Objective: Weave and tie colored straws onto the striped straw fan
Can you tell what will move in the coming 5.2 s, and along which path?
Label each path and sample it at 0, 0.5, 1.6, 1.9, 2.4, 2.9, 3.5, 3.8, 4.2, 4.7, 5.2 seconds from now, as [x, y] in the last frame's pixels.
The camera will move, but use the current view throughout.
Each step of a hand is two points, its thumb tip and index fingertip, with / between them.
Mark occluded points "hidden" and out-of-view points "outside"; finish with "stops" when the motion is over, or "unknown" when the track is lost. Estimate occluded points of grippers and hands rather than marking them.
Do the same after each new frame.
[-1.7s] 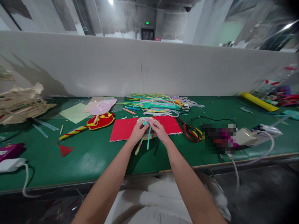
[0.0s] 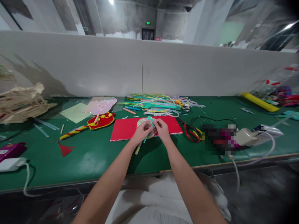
teal knotted straw: [151, 125] [151, 123] [147, 122] [144, 123] [144, 125] [144, 123] [145, 125] [148, 128] [145, 127] [148, 125] [150, 122]
left hand: [154, 127]/[151, 127] [150, 127]/[150, 127] [143, 122]/[147, 124] [143, 125]/[147, 124] [143, 125]/[144, 125] [143, 125]/[145, 124] [143, 126]/[145, 123] [147, 125]/[148, 125] [145, 126]/[146, 125] [147, 124]/[146, 126] [149, 124]/[148, 124]
right hand: [155, 121]/[154, 125] [153, 122]/[153, 121] [154, 122]/[155, 122] [153, 124]/[151, 123] [151, 125]/[149, 124] [152, 125]/[149, 123] [152, 126]/[147, 123] [154, 126]/[148, 123] [153, 126]/[148, 123] [152, 124]/[149, 123] [151, 124]/[150, 125]

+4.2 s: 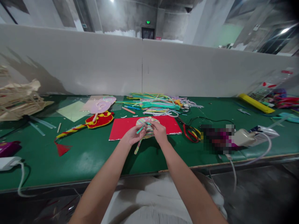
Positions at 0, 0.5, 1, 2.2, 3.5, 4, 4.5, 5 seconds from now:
teal knotted straw: [144, 126] [147, 125] [150, 122] [148, 129] [152, 129] stops
right hand: [152, 125]/[147, 123] [152, 124]/[148, 123] [150, 124]/[149, 124] [149, 126]/[151, 128] stops

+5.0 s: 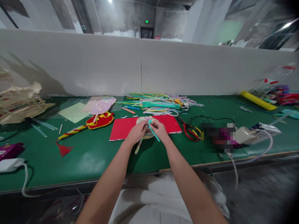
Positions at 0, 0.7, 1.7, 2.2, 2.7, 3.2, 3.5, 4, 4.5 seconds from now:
teal knotted straw: [151, 128] [150, 127] [149, 126] [147, 122] [147, 122] [146, 121] [143, 120] [148, 123] [151, 128]
left hand: [147, 126]/[148, 127] [146, 126]/[147, 128] [146, 124]/[147, 126] [146, 122]/[147, 125] [146, 123]/[146, 126] [144, 120]/[144, 124] [141, 120]/[141, 122] [146, 123]/[146, 126] [148, 126]/[148, 129]
right hand: [149, 126]/[151, 126] [149, 126]/[150, 127] [149, 124]/[149, 125] [149, 125]/[148, 123] [149, 125]/[148, 124] [156, 118]/[150, 120] [148, 126]/[148, 125] [149, 123]/[149, 123] [150, 123]/[150, 124]

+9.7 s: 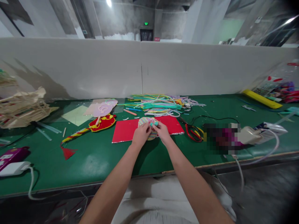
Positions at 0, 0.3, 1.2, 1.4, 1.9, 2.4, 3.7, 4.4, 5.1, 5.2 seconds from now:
teal knotted straw: [153, 124] [152, 125] [150, 128] [150, 126] [150, 126] [150, 124] [147, 123] [146, 123] [153, 133] [153, 133]
left hand: [150, 129]/[151, 129] [147, 126]/[149, 128] [149, 125]/[151, 124] [149, 126]/[151, 126] [148, 124]/[148, 128] [148, 123]/[149, 125] [146, 123]/[146, 124] [146, 123]/[145, 126] [152, 129]/[150, 132] [152, 129]/[150, 132]
right hand: [152, 125]/[152, 122] [152, 126]/[151, 124] [153, 124]/[151, 125] [154, 123]/[152, 125] [152, 124]/[153, 125] [150, 126]/[152, 125] [149, 127]/[149, 128] [149, 127]/[149, 128] [152, 125]/[152, 124] [152, 125]/[152, 125]

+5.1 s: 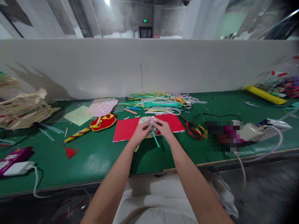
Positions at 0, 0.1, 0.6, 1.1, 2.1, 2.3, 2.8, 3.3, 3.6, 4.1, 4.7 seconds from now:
teal knotted straw: [153, 131] [153, 131] [154, 131] [152, 126] [148, 121] [147, 121] [149, 123] [154, 122] stops
left hand: [153, 127]/[150, 130] [153, 128]/[150, 131] [153, 127]/[151, 131] [150, 124]/[149, 127] [147, 122]/[147, 124] [146, 122]/[147, 125] [148, 123]/[147, 125] [152, 126]/[153, 126] [148, 124]/[150, 123] [147, 124]/[149, 123] [151, 127]/[154, 125]

